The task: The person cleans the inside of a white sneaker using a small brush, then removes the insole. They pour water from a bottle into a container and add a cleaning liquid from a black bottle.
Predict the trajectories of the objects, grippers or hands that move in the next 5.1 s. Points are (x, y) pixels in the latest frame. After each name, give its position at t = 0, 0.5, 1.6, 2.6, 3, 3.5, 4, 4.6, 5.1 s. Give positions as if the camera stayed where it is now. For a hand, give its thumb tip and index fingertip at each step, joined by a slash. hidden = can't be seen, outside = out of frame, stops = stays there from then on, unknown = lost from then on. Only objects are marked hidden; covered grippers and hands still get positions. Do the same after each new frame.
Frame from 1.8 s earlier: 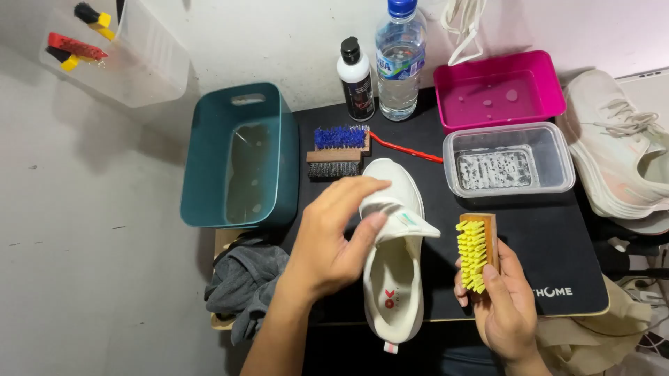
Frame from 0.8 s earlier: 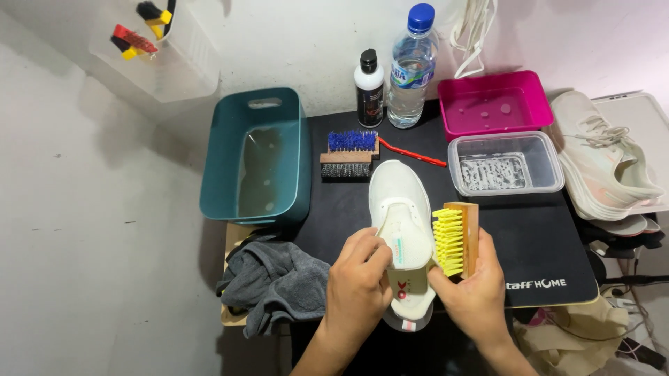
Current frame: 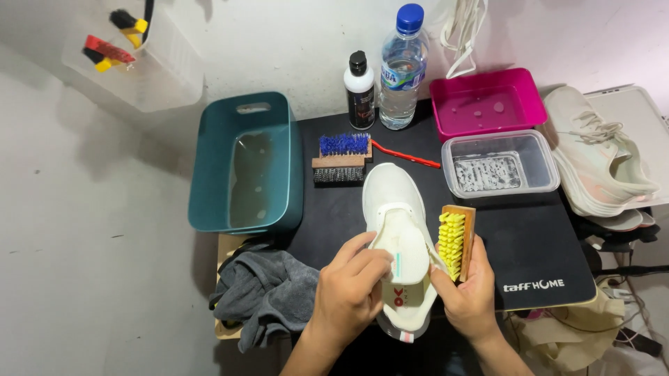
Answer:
yellow-bristled wooden brush: (456, 242) (459, 240) (456, 247) (412, 183) (330, 216) (325, 199) (324, 184) (329, 179) (329, 179)
left hand: (377, 264)/(381, 278) (398, 235)/(397, 244) (403, 257)/(390, 214) (383, 280)/(373, 241) (373, 282)/(368, 248) (370, 272)/(370, 244) (369, 271)/(369, 247) (373, 277)/(373, 246) (377, 278)/(374, 247)
right hand: (431, 265)/(444, 239) (434, 263)/(444, 241) (430, 271)/(445, 243) (404, 222)/(411, 183) (347, 229)/(352, 210) (332, 210)/(338, 191) (343, 183)/(341, 180) (351, 163)/(356, 152) (361, 161)/(347, 158)

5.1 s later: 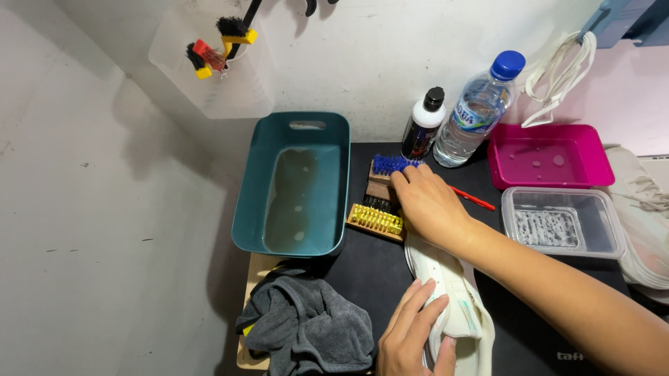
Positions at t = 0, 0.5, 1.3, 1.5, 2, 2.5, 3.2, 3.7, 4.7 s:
white unlaced sneaker: (450, 301) (454, 307) (454, 307) (454, 307) (454, 307) (466, 303) (437, 303) (437, 330) (433, 337)
black-bristled wooden brush: (384, 194) (384, 195) (446, 168) (531, 174) (543, 221) (539, 227) (577, 227) (507, 254) (431, 257)
left hand: (446, 335)/(445, 299) (405, 296)/(377, 247) (414, 247)/(377, 221) (421, 231)/(379, 212) (453, 237)/(394, 207) (506, 266)/(472, 219) (420, 341)/(422, 286) outside/(424, 331) (400, 351)/(419, 352)
right hand: (416, 197)/(402, 191) (413, 203)/(402, 190) (455, 194)/(459, 138) (535, 203)/(542, 150) (568, 239)/(556, 210) (565, 244)/(541, 210) (604, 246)/(578, 214) (533, 277)/(501, 245) (422, 281)/(419, 240)

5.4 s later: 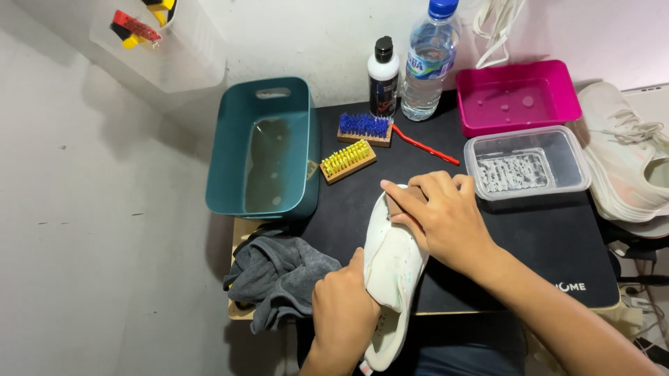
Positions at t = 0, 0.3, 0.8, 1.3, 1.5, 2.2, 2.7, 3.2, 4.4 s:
white unlaced sneaker: (393, 274) (390, 274) (386, 275) (390, 274) (392, 271) (388, 263) (389, 260) (391, 256) (393, 262)
black-bristled wooden brush: (403, 203) (393, 254) (390, 247) (402, 192) (421, 193) (435, 203) (432, 198) (433, 191) (434, 208)
left hand: (360, 290)/(356, 250) (381, 270)/(364, 275) (373, 263)/(367, 274) (371, 266)/(367, 245) (386, 275)/(385, 218) (384, 182)/(380, 206) (385, 230)/(372, 220) (380, 215)/(376, 217) (389, 231)/(372, 218)
right hand: (389, 222)/(383, 193) (395, 270)/(385, 247) (381, 251)/(379, 230) (395, 203)/(402, 181) (425, 212)/(418, 174) (446, 221)/(427, 181) (406, 204)/(417, 186) (408, 197)/(422, 186) (410, 223)/(422, 207)

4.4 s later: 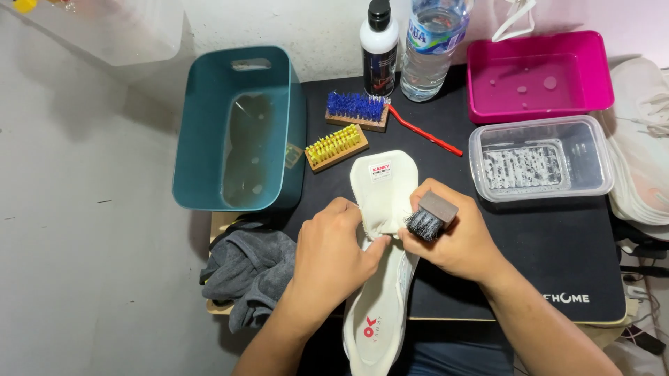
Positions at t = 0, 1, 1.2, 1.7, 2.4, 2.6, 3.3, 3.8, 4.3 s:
white unlaced sneaker: (383, 266) (379, 259) (378, 260) (380, 262) (364, 257) (361, 256) (361, 257) (355, 275) (351, 277)
black-bristled wooden brush: (431, 217) (434, 223) (437, 222) (438, 222) (433, 253) (409, 299) (434, 276) (427, 274) (422, 274)
left hand: (378, 240)/(359, 223) (402, 236)/(399, 189) (397, 232)/(397, 194) (408, 235)/(392, 175) (361, 224)/(361, 224) (364, 236)/(359, 233) (336, 290)/(355, 278) (348, 298)/(368, 281) (339, 298)/(347, 306)
right hand: (402, 233)/(417, 216) (404, 236)/(424, 217) (409, 232)/(426, 214) (410, 232)/(426, 217) (385, 281)/(410, 252) (381, 324)/(393, 288) (402, 319)/(416, 278) (399, 328)/(410, 282) (394, 328)/(406, 281)

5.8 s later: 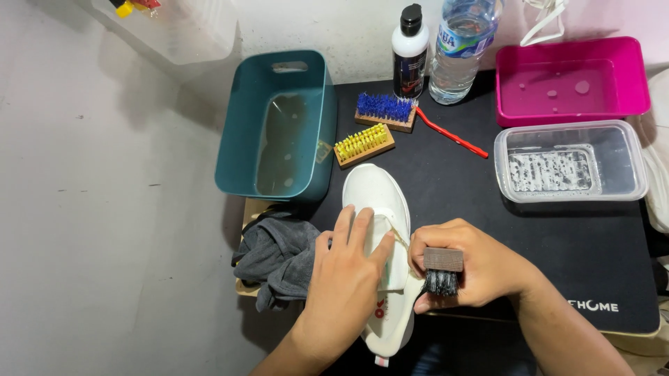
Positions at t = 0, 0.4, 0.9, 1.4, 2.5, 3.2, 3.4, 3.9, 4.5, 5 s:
white unlaced sneaker: (385, 261) (386, 263) (387, 261) (386, 260) (389, 261) (378, 265) (386, 272) (386, 267) (396, 275) (407, 279)
black-bristled wooden brush: (442, 269) (442, 271) (439, 274) (442, 278) (448, 230) (380, 288) (390, 276) (410, 229) (409, 261) (424, 232)
left hand: (365, 267)/(389, 233) (370, 260)/(389, 230) (375, 263)/(389, 229) (380, 273)/(353, 224) (371, 320)/(350, 276) (366, 327)/(346, 278) (353, 322)/(354, 285) (367, 327)/(345, 277) (345, 329)/(362, 283) (370, 323)/(371, 285)
right hand: (414, 314)/(427, 274) (413, 315)/(427, 275) (414, 320)/(424, 278) (419, 322)/(427, 277) (463, 199)/(433, 218) (365, 299)/(372, 265) (376, 281)/(383, 255) (395, 237)/(406, 212) (390, 262)/(407, 244) (408, 235)/(429, 218)

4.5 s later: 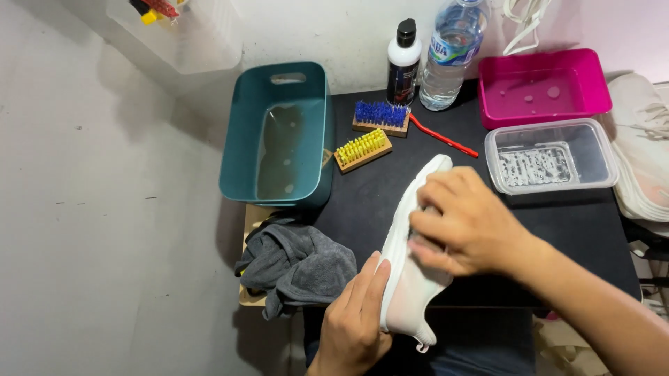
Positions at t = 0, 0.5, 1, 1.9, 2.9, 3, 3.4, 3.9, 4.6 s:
white unlaced sneaker: (414, 256) (426, 257) (438, 256) (432, 252) (413, 252) (413, 255) (420, 244) (432, 242) (416, 254)
black-bristled wooden brush: (426, 240) (438, 212) (455, 186) (446, 319) (492, 342) (497, 335) (540, 294) (575, 287) (573, 286)
left hand: (368, 313)/(383, 265) (395, 303)/(392, 265) (413, 317)/(407, 270) (409, 317)/(401, 273) (424, 321)/(389, 289) (438, 318)/(397, 278) (454, 294)/(405, 248) (478, 304)/(424, 238) (446, 326)/(404, 278)
right hand: (409, 243)/(423, 225) (424, 216)/(442, 199) (436, 186)/(453, 169) (430, 329)/(440, 307) (494, 335)/(483, 334) (507, 324)/(485, 323) (593, 289)/(542, 288) (633, 271)/(581, 281) (637, 265)/(578, 280)

